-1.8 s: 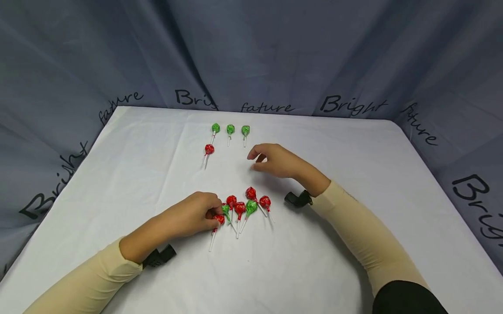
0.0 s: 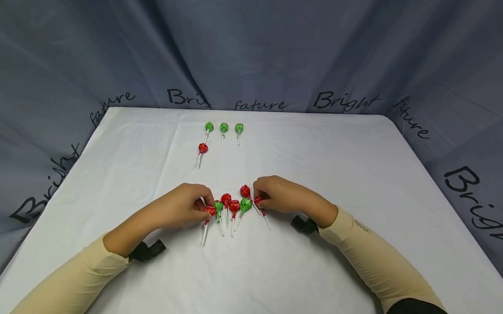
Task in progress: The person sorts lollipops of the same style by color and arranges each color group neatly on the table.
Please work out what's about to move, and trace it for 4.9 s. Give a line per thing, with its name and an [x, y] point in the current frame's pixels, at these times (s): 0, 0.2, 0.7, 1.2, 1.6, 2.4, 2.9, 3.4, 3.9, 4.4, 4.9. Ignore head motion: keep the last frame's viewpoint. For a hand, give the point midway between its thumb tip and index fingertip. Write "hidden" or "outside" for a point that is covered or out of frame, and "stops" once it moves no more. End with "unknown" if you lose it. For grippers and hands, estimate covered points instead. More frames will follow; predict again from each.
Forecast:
red lollipop: [210, 211] [209, 201] [214, 170] [218, 151] [221, 147] stops
left hand: [216, 214] [216, 203] [221, 172] [225, 153] [229, 147] [229, 148] [228, 146] [229, 147] [228, 168] [227, 205] [224, 210]

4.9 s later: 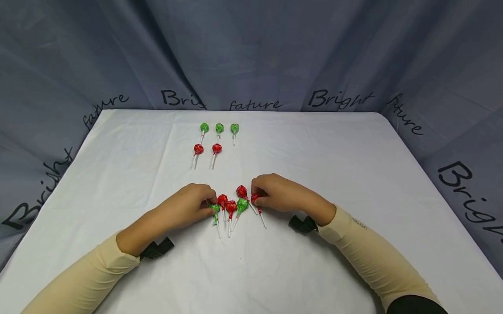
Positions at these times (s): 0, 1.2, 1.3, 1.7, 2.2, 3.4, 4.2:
red lollipop: [255, 199] [239, 150] [237, 150] [235, 148] stops
right hand: [262, 201] [245, 150] [243, 149] [241, 146] [239, 149] [242, 166] [247, 193]

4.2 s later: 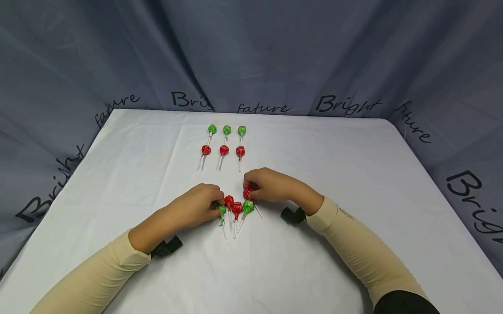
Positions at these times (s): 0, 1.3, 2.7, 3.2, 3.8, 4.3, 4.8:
green lollipop: [222, 209] [224, 165] [253, 127] [256, 131] stops
left hand: [227, 211] [228, 167] [260, 127] [263, 130] [263, 128] [260, 138] [240, 177]

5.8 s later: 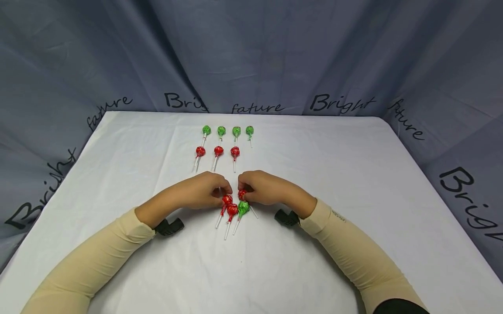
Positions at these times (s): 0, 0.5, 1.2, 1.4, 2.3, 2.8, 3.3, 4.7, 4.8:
red lollipop: [242, 194] [242, 195] [244, 173] [244, 160] [251, 151] stops
right hand: [249, 196] [249, 195] [251, 173] [253, 161] [258, 149] [258, 149] [257, 161] [250, 209] [250, 209]

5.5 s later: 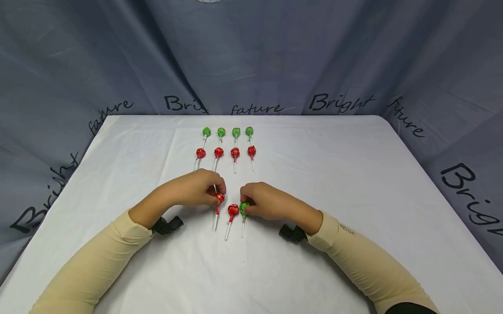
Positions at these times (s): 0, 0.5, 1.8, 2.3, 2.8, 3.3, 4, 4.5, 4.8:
red lollipop: [219, 198] [231, 173] [267, 148] stops
left hand: [225, 200] [236, 174] [273, 148] [275, 151] [273, 147] [257, 155] [238, 204] [236, 212] [237, 212]

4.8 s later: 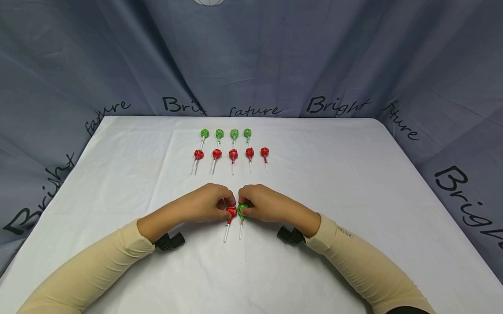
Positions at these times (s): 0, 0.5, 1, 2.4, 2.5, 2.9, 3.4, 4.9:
green lollipop: [242, 209] [242, 210] [247, 198] [259, 130] [260, 133] stops
right hand: [249, 211] [249, 211] [255, 198] [266, 129] [266, 131] [266, 132] [267, 130] [295, 160]

